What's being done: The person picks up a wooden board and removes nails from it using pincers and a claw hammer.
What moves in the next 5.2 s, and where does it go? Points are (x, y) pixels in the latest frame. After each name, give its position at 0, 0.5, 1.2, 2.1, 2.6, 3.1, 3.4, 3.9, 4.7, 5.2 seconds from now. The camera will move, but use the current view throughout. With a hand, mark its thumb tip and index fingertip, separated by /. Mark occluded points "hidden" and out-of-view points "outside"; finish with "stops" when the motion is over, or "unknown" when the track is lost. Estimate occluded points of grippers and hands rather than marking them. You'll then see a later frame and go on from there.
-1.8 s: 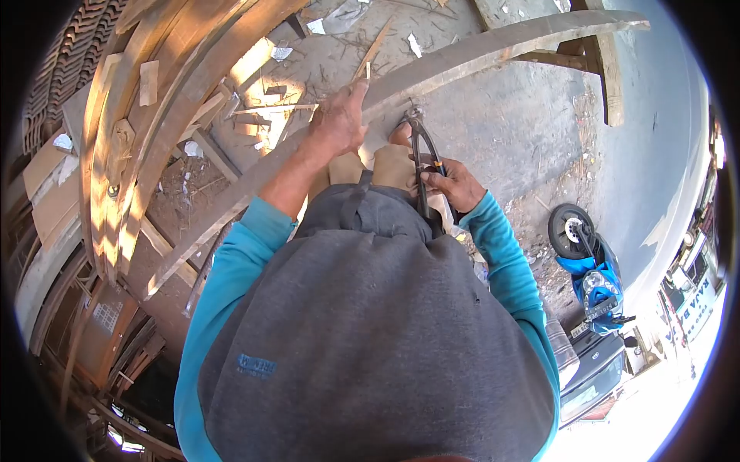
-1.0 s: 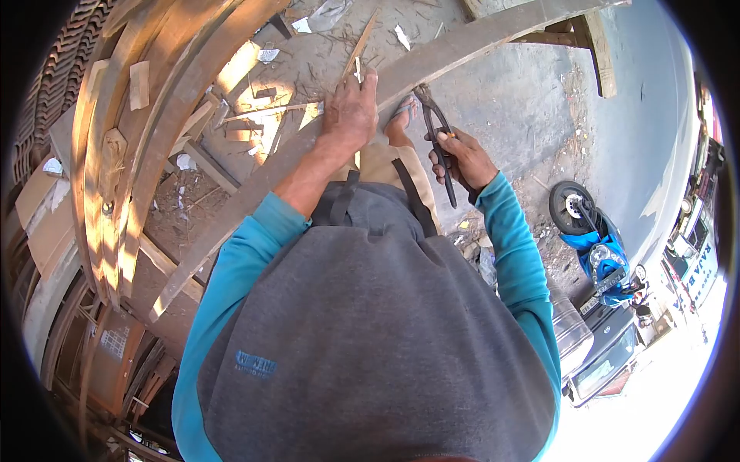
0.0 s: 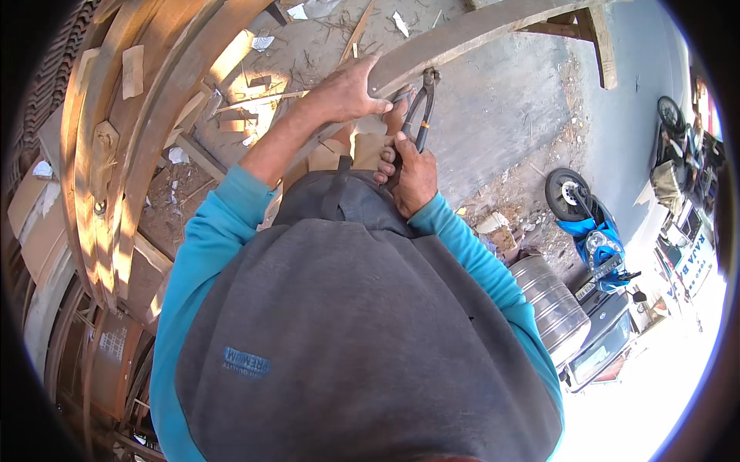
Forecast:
long wooden board: (405, 61) (380, 80) (394, 71) (386, 65) (340, 97) (334, 98) (328, 105) (319, 114) (326, 112) (312, 121)
black metal pincers: (417, 115) (410, 111) (447, 118) (420, 138) (408, 153) (365, 176) (358, 167) (363, 163) (333, 169) (331, 165)
left hand: (373, 103)/(368, 55) (281, 177)/(269, 136) (279, 178)/(270, 143) (282, 170)/(281, 123) (292, 163)/(288, 116) (293, 161)/(283, 117) (293, 165)/(286, 122) (293, 162)/(286, 120) (294, 161)/(286, 122) (300, 156)/(287, 128)
right hand: (401, 132)/(392, 144) (388, 130)/(378, 138) (450, 132)/(433, 140) (419, 173)/(413, 147) (411, 190)/(406, 160) (376, 205)/(361, 182) (377, 195)/(355, 175) (383, 184)/(360, 170) (321, 187)/(318, 199) (319, 191)/(319, 193)

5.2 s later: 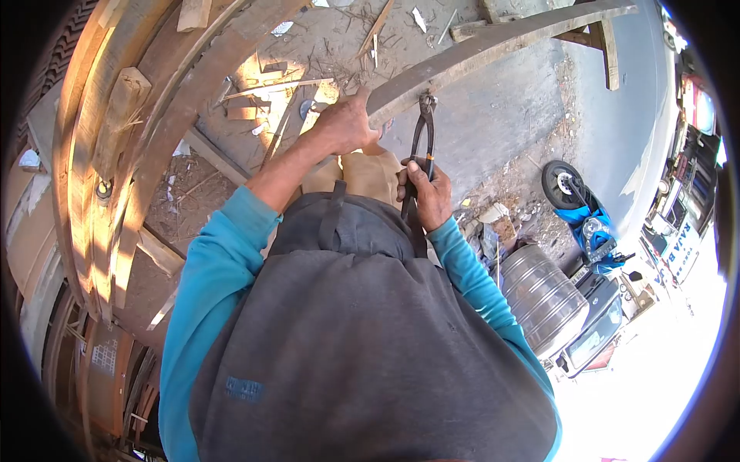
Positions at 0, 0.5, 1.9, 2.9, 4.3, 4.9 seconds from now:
long wooden board: (395, 95) (411, 86) (411, 93) stops
black metal pincers: (422, 139) (457, 143) (449, 142) (423, 137) (419, 139) (455, 142)
right hand: (412, 163)/(403, 167) (459, 177)/(452, 151) (447, 162)/(435, 171) (410, 162)/(401, 163) (406, 161)/(398, 157) (461, 165)/(450, 148)

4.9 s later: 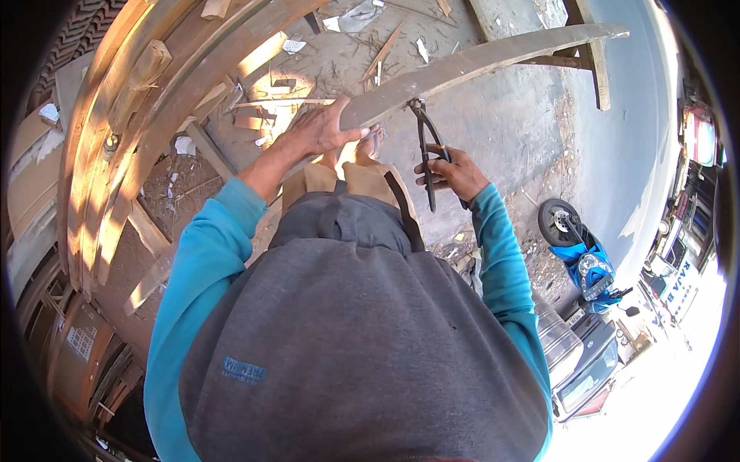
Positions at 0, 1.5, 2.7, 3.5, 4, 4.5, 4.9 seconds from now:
long wooden board: (391, 95) (499, 62) (336, 133) (328, 133) (330, 112) (342, 100) (333, 97)
black metal pincers: (430, 141) (421, 142) (450, 158) (448, 167) (416, 177) (349, 154) (405, 252)
left hand: (361, 134)/(342, 102) (368, 140)/(353, 105) (256, 160)/(232, 140) (231, 213)/(221, 184) (220, 208)/(225, 171) (202, 226)/(185, 184) (196, 225)/(184, 209)
right hand: (434, 161)/(427, 149) (414, 155)/(413, 166) (455, 156)/(443, 150) (451, 169)/(438, 165) (417, 183)/(411, 176) (360, 188)/(362, 177) (397, 263)/(395, 259)

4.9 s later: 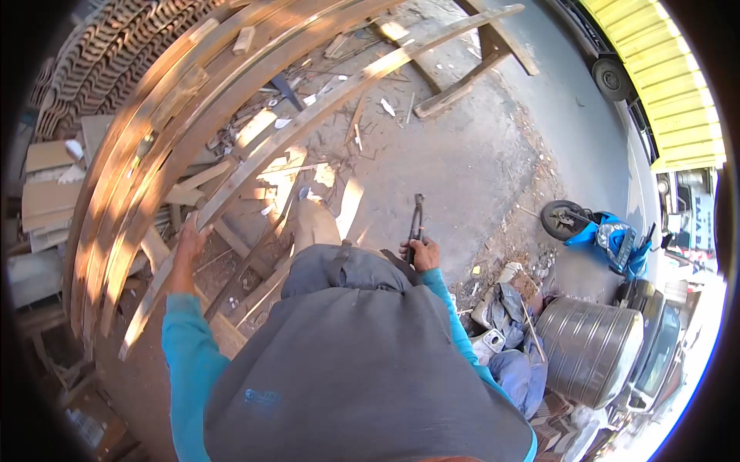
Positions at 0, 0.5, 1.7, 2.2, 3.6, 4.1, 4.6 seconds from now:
long wooden board: (324, 106) (275, 146) (300, 126) (274, 157) (269, 167) (256, 174) (240, 183)
black metal pincers: (415, 225) (396, 250) (336, 276) (330, 258) (252, 232) (242, 230) (231, 236)
left hand: (211, 227)/(201, 213) (210, 227)/(191, 206) (195, 254)/(184, 235) (194, 254)/(186, 240) stops
right hand: (412, 238)/(409, 238) (397, 263)/(394, 259) (337, 300)/(332, 289) (330, 287)/(328, 271) (260, 243)/(258, 238) (244, 249)/(245, 258) (223, 254)/(225, 261)

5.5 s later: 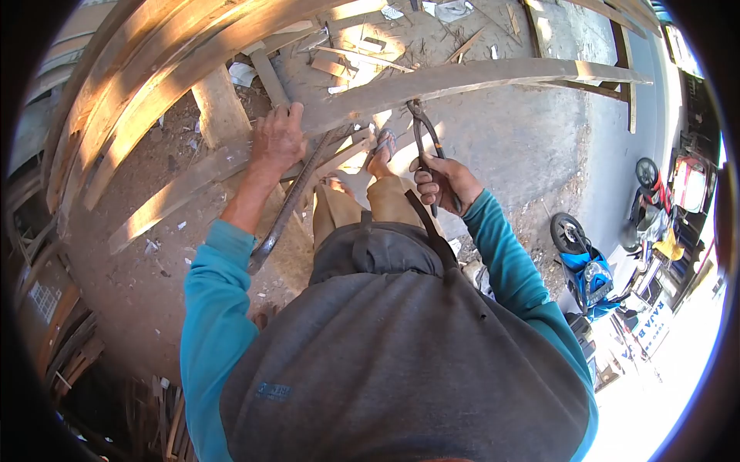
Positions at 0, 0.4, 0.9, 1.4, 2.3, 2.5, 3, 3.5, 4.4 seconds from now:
black metal pincers: (427, 142) (384, 129) (434, 151) (429, 146) (410, 143) (396, 142) (400, 148) (426, 149) (407, 142)
right hand: (427, 155)/(411, 166) (362, 137)/(358, 144) (433, 175)/(416, 163) (438, 177)/(409, 162) (401, 154)/(395, 172) (383, 145)/(374, 161) (389, 169)/(381, 166) (437, 176)/(413, 157) (400, 153)/(393, 173)

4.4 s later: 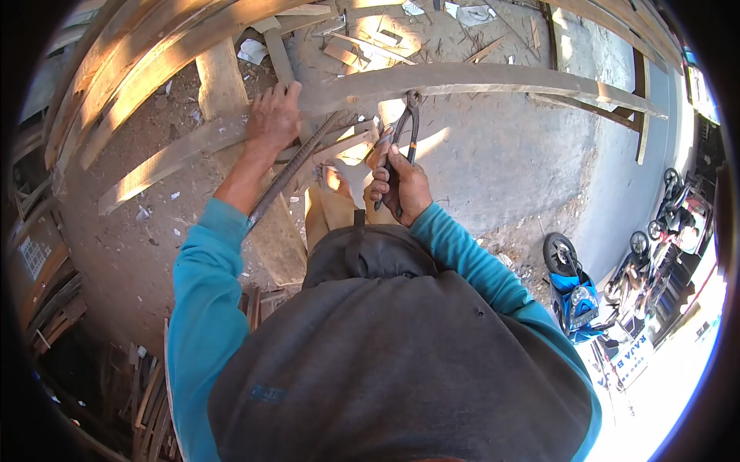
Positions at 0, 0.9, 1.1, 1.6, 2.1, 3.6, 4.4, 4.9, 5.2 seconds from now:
long wooden board: (453, 77) (450, 78) (452, 82) (456, 80) (461, 70) (353, 46) stops
black metal pincers: (404, 135) (422, 138) (409, 134) (380, 135) (451, 184) (429, 248) (342, 241) (310, 238) (296, 253)
left hand: (294, 114)/(295, 93) (296, 122)/(295, 93) (296, 115)/(296, 93) (296, 120)/(295, 96) (302, 122)/(292, 104) (323, 325)/(323, 322) (271, 325)/(274, 324) (219, 298)/(218, 294) (168, 267)/(170, 262)
right hand: (395, 146)/(384, 165) (410, 153)/(398, 166) (397, 145)/(390, 163) (346, 136)/(334, 145) (438, 203)/(438, 193) (424, 260)/(427, 258) (343, 256)/(350, 252) (311, 257)/(317, 254) (292, 269)/(298, 265)

